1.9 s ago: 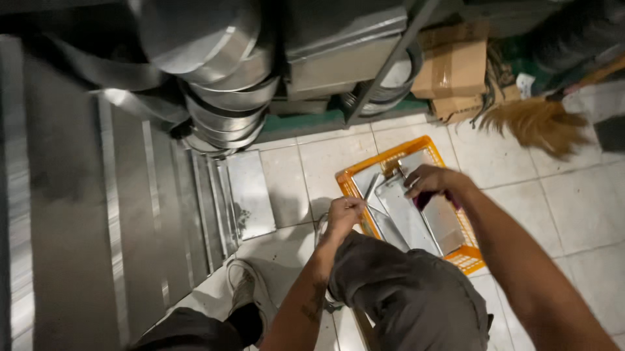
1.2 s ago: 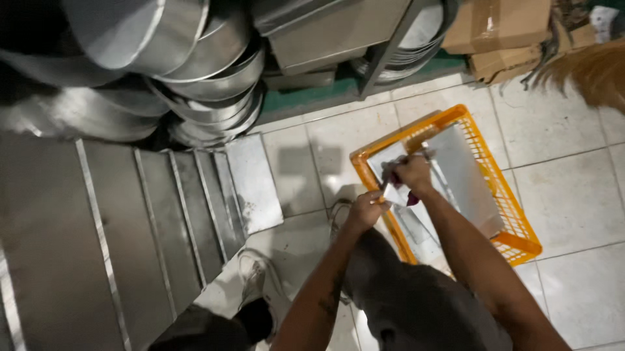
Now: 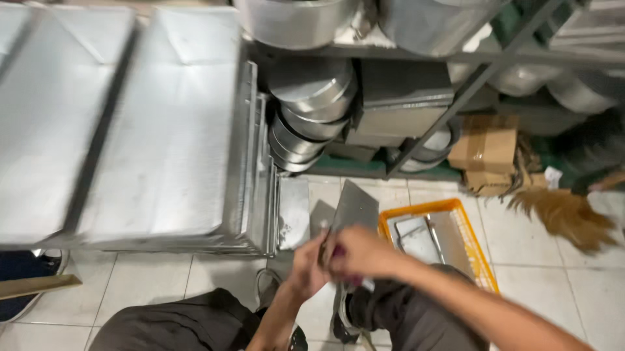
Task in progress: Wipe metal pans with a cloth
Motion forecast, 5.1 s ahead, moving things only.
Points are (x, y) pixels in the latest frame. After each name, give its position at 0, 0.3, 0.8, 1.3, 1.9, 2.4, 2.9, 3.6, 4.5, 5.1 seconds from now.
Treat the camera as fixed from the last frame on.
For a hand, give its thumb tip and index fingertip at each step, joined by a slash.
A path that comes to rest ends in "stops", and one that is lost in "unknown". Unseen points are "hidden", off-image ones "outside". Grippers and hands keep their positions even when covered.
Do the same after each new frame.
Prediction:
maroon cloth: (342, 261) (325, 305) (305, 274) (287, 294) (338, 256) (324, 272) (289, 312) (326, 303) (350, 263) (327, 320)
flat rectangular metal pan lid: (352, 229) (314, 263) (305, 301) (303, 300) (312, 328) (341, 301) (331, 300) (329, 301) (311, 318) (313, 313)
left hand: (323, 238)/(346, 245) (305, 300)/(302, 266) (296, 330)/(299, 282) (296, 338)/(303, 287) (304, 350)/(315, 304) (299, 318)/(302, 296) (279, 305)/(290, 293) (281, 306)/(290, 295) (276, 320)/(285, 304) (246, 301)/(282, 289)
right hand: (333, 274)/(334, 273) (305, 326)/(299, 305) (304, 305)/(290, 270) (291, 317)/(278, 293) (333, 266)/(344, 271) (327, 272)/(332, 279) (279, 337)/(262, 311) (329, 333)/(312, 299) (355, 264)/(356, 264) (332, 332)/(326, 321)

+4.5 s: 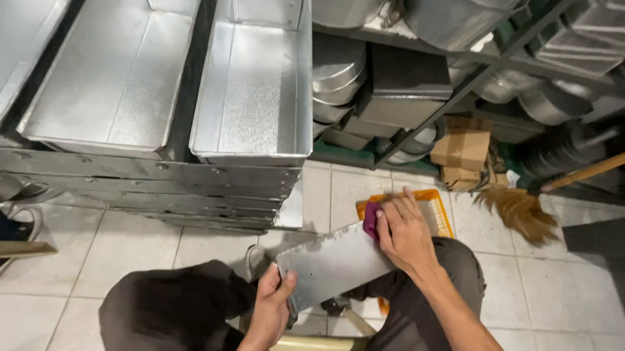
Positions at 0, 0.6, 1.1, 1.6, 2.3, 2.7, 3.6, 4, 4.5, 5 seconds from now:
maroon cloth: (372, 220) (360, 263) (335, 265) (304, 276) (267, 293) (245, 294) (203, 293) (212, 310) outside (269, 320)
flat rectangular metal pan lid: (350, 258) (369, 243) (347, 251) (348, 259) (318, 264) (281, 272) (224, 320) (213, 330) (240, 314) (262, 315)
left hand: (294, 274)/(300, 262) (274, 252)/(303, 245) (289, 259)/(301, 239) (285, 261)/(302, 241) (234, 281)/(265, 258) (205, 309)/(222, 268) outside/(162, 326) outside/(149, 330) outside/(179, 309) (172, 350)/(212, 299)
right hand: (379, 220)/(376, 222) (366, 271)/(358, 264) (335, 285)/(327, 260) (302, 290)/(291, 262) (274, 300)/(260, 273) (257, 314)/(232, 289) (220, 329)/(205, 324) (222, 338)/(206, 319) outside (279, 341)/(275, 346)

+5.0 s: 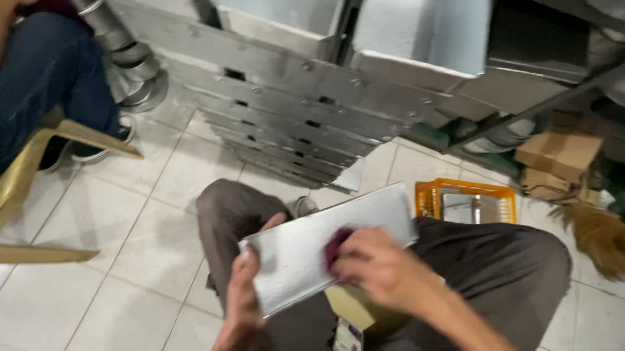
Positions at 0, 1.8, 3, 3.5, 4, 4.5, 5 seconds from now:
maroon cloth: (340, 253) (398, 239) (329, 291) (303, 216) (291, 199) (289, 201) (309, 230)
flat rectangular metal pan lid: (329, 250) (301, 267) (320, 239) (321, 250) (320, 254) (321, 256) (309, 245)
left hand: (252, 253)/(284, 225) (214, 283)/(231, 258) (305, 236)/(299, 241) (286, 224)/(307, 216) (318, 256)/(315, 229) (316, 257)/(316, 236) (287, 234)/(295, 228)
right hand: (348, 274)/(340, 278) (402, 211)/(393, 229) (342, 314)/(343, 301) (303, 229)/(302, 190) (305, 213)/(287, 186) (300, 213)/(281, 187) (317, 268)/(308, 234)

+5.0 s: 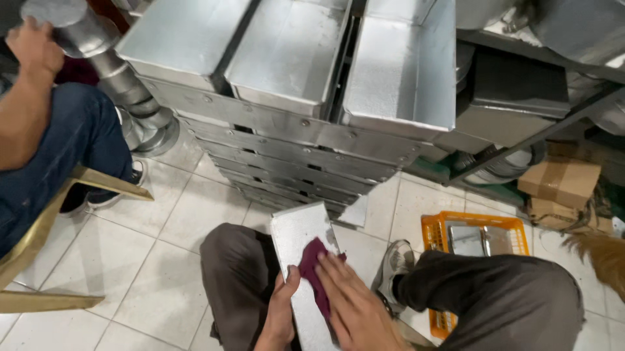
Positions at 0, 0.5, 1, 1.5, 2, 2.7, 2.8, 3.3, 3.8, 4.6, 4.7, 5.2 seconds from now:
maroon cloth: (316, 268) (322, 276) (320, 258) (333, 267) (394, 283) (364, 263) (381, 256) (332, 287) (337, 273) (320, 290) (345, 298) (380, 280)
flat rectangular metal pan lid: (317, 283) (309, 276) (293, 276) (274, 272) (345, 281) (365, 279) (365, 278) (370, 276) (366, 277) (367, 270) (364, 273) (360, 274)
left hand: (294, 272)/(303, 265) (286, 279)/(297, 269) (279, 293)/(279, 269) (267, 303)/(257, 286) (228, 266)/(296, 238) (302, 271)/(331, 253) (302, 268)/(331, 254) (303, 268)/(331, 253) (294, 270)/(322, 263) (294, 270)/(325, 252) (294, 273)/(324, 254) (284, 270)/(318, 253)
right hand: (326, 307)/(315, 272) (317, 319)/(316, 276) (310, 297)/(318, 250) (332, 275)/(323, 256) (396, 324)/(378, 300) (370, 280)/(364, 268) (378, 270)/(381, 253) (330, 318)/(318, 295) (341, 316)/(324, 289) (321, 316)/(312, 306) (347, 317)/(341, 304) (377, 289)/(370, 284)

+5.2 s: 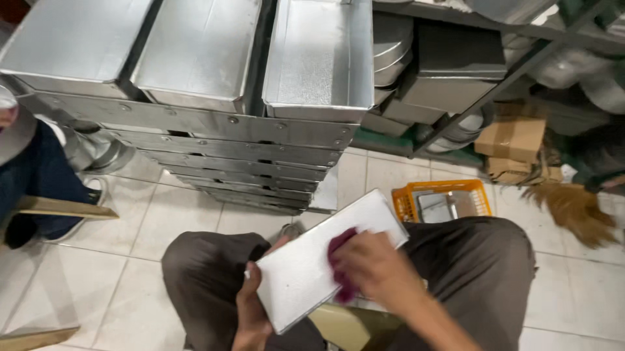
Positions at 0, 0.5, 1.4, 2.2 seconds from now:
maroon cloth: (345, 261) (388, 241) (383, 230) (439, 244)
flat rectangular metal pan lid: (329, 258) (333, 263) (331, 271) (358, 279)
left hand: (252, 268)/(287, 245) (262, 265)/(294, 245) (264, 265)/(295, 250) (262, 272)/(295, 254)
right hand: (343, 270)/(336, 267) (392, 236)/(393, 225) (393, 227)/(389, 221) (430, 247)/(425, 252)

